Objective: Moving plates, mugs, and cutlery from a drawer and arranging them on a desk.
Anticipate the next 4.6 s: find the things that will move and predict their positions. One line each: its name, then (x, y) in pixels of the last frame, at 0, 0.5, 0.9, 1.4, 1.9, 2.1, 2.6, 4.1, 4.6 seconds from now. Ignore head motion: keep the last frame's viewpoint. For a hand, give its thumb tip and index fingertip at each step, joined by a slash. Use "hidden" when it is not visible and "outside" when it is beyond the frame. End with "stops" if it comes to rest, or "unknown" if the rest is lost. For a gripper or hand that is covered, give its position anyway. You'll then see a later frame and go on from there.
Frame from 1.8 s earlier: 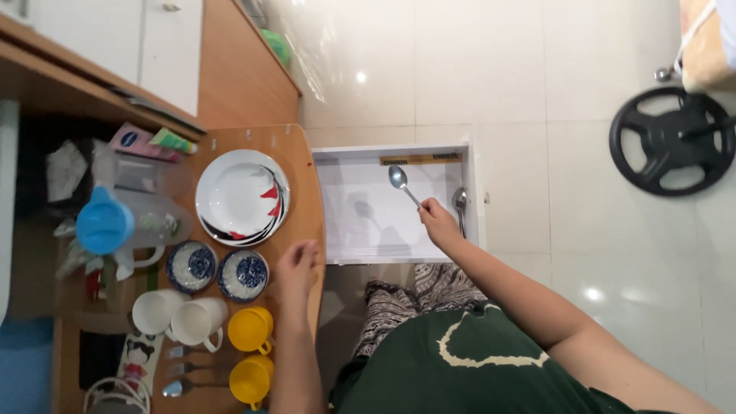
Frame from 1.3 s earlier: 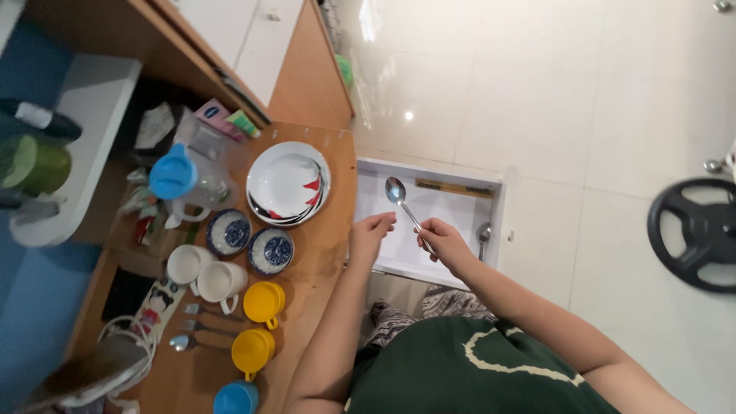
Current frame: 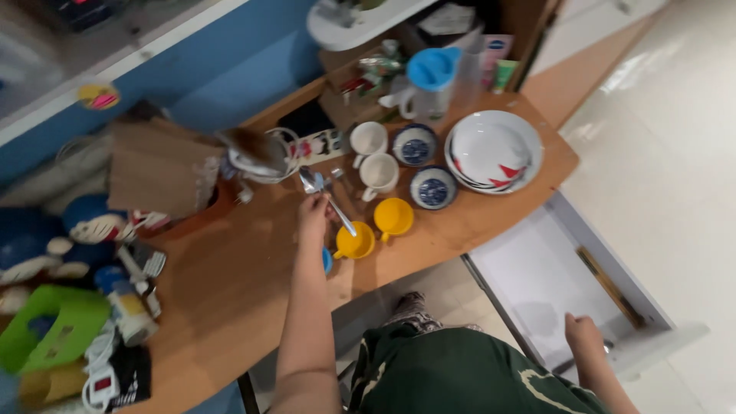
metal spoon: (329, 202) (300, 203) (311, 217) (309, 216) (296, 210) (290, 207) stops
metal spoon: (592, 349) (592, 349) (592, 349) (592, 349) (592, 349) (592, 349) (587, 360) (585, 288) (526, 251)
left hand: (326, 195)/(329, 195) (295, 193)/(294, 192) (314, 212)/(311, 212) (309, 213)/(307, 214) (302, 197)/(299, 197) (350, 189)/(347, 188) (481, 228)/(479, 227) (480, 238)/(475, 239) (501, 253)/(498, 249)
right hand: (566, 312)/(573, 322) (575, 320)/(590, 335) (572, 323)/(585, 340) (575, 327)/(589, 345) (569, 332)/(579, 348) (557, 341)/(561, 353) (553, 365)/(564, 373) (567, 297)/(565, 302) (523, 274)/(532, 264)

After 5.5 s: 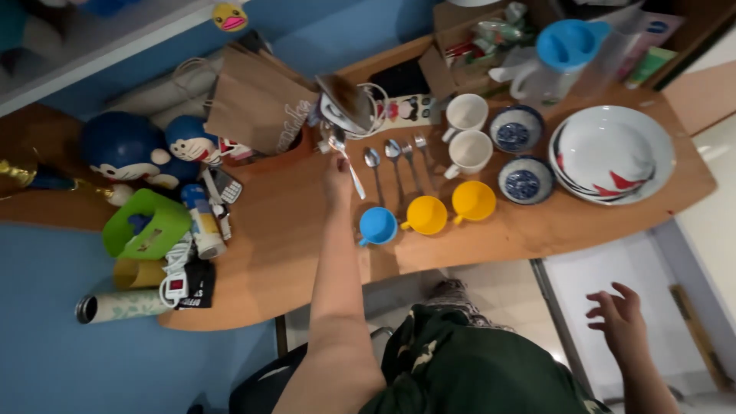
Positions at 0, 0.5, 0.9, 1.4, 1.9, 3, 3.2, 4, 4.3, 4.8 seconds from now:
metal spoon: (347, 161) (363, 178) (361, 175) (343, 178) stops
metal spoon: (652, 393) (652, 393) (652, 393) (652, 393) (652, 393) (611, 359) (624, 338) (631, 276) (534, 217) (348, 169)
left hand: (348, 159)/(346, 157) (364, 175)/(363, 174) (358, 169)/(355, 171) (355, 154)/(348, 160) (534, 219)/(519, 224) (581, 290)/(573, 287) (594, 307)/(587, 303) (621, 270)/(618, 276) (529, 214)/(529, 217) (351, 171)/(351, 169)
right hand: (600, 294)/(610, 283) (573, 291)/(586, 286) (594, 320)/(604, 322) (642, 367)/(638, 381) (602, 380)/(614, 390) (580, 358)/(571, 357) (602, 349)/(592, 350) (623, 333)/(613, 331) (587, 339)/(581, 342) (577, 347)/(578, 359)

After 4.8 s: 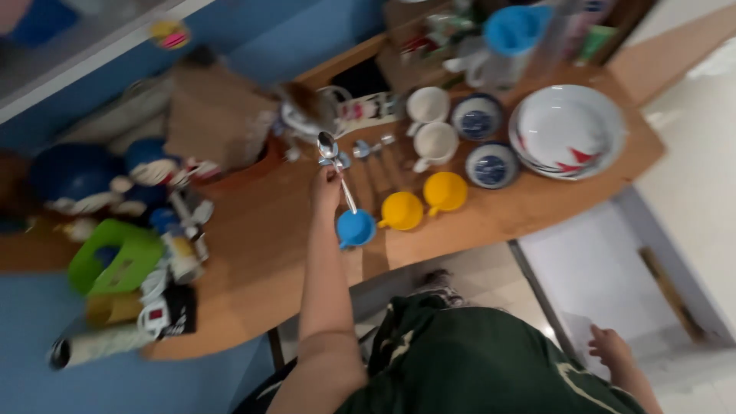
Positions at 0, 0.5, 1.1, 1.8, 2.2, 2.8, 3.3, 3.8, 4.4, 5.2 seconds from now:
metal spoon: (338, 171) (315, 199) (312, 204) (317, 181) stops
wooden chopstick with patterned end: (688, 303) (688, 303) (688, 303) (688, 303) (688, 303) (688, 303) (647, 304) (603, 300) (584, 263) (324, 220)
left hand: (342, 174)/(341, 172) (318, 202)/(315, 197) (313, 207)/(312, 207) (367, 167)/(362, 169) (513, 234)/(509, 233) (562, 272)/(560, 270) (567, 280)/(566, 278) (563, 297)/(572, 276) (535, 269)/(535, 264) (328, 234)/(326, 233)
right hand: (588, 323)/(590, 335) (579, 304)/(580, 313) (584, 316)/(584, 328) (583, 339)/(583, 348) (624, 340)/(632, 340) (640, 314)/(665, 302) (643, 316)/(645, 310) (601, 316)/(601, 313) (585, 295)/(591, 279) (595, 266)/(606, 264)

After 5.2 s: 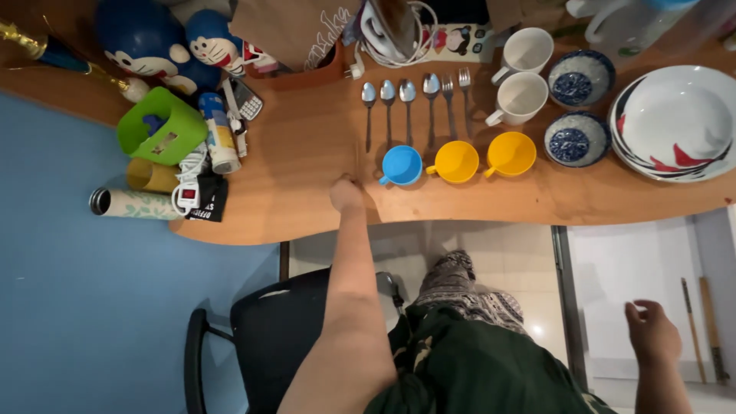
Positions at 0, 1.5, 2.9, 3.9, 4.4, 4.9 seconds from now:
wooden chopstick with patterned end: (355, 167) (337, 175) stops
wooden chopstick with patterned end: (693, 329) (666, 338) (593, 258) (331, 169) stops
left hand: (354, 182)/(352, 179) (535, 279)/(533, 274) (519, 260)/(534, 251) (331, 185)/(330, 183) (330, 188)/(328, 185) (324, 185)/(323, 184)
right hand: (624, 304)/(637, 305) (655, 360)/(665, 355) (644, 322)/(673, 312) (625, 324)/(645, 330) (626, 324)/(646, 328) (627, 337)/(645, 341)

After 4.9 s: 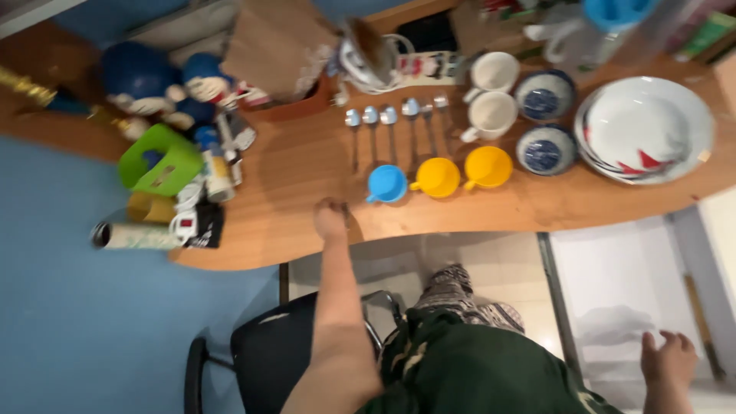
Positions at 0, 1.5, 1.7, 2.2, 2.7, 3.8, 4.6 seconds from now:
wooden chopstick with patterned end: (701, 323) (638, 322) (640, 313) (634, 263) (479, 243) (340, 182) (344, 177)
left hand: (335, 200)/(334, 199) (547, 282)/(549, 280) (555, 295)/(556, 289) (575, 299)/(576, 299) (445, 267)/(448, 266) (362, 203)/(344, 194) (354, 193)/(346, 188)
right hand: (643, 331)/(661, 334) (628, 350)/(630, 350) (611, 328)/(610, 330) (597, 286)/(592, 282) (586, 205)/(574, 201) (602, 226)/(593, 224) (626, 283)/(620, 284)

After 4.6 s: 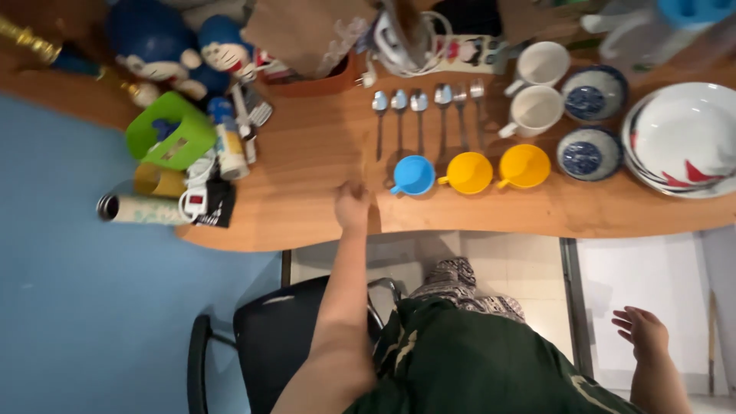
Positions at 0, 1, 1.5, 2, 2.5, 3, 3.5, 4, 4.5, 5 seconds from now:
wooden chopstick with patterned end: (712, 342) (678, 347) (642, 323) (694, 316) (468, 225) (340, 173) (353, 171) (360, 176) stops
left hand: (367, 189)/(359, 184) (541, 274)/(544, 270) (550, 295)/(551, 287) (589, 311)/(589, 313) (440, 210)/(440, 207) (338, 198)/(336, 196) (351, 197)/(348, 193) (357, 189)/(356, 186) (387, 181)/(387, 177) (582, 327)/(591, 318)
right hand: (631, 307)/(624, 306) (654, 372)/(661, 375) (595, 328)/(591, 329) (654, 313)/(645, 307) (683, 266)/(664, 260) (645, 234)/(628, 233) (617, 227)/(604, 224) (610, 260)/(608, 260) (630, 353)/(632, 355) (701, 406)/(704, 408)

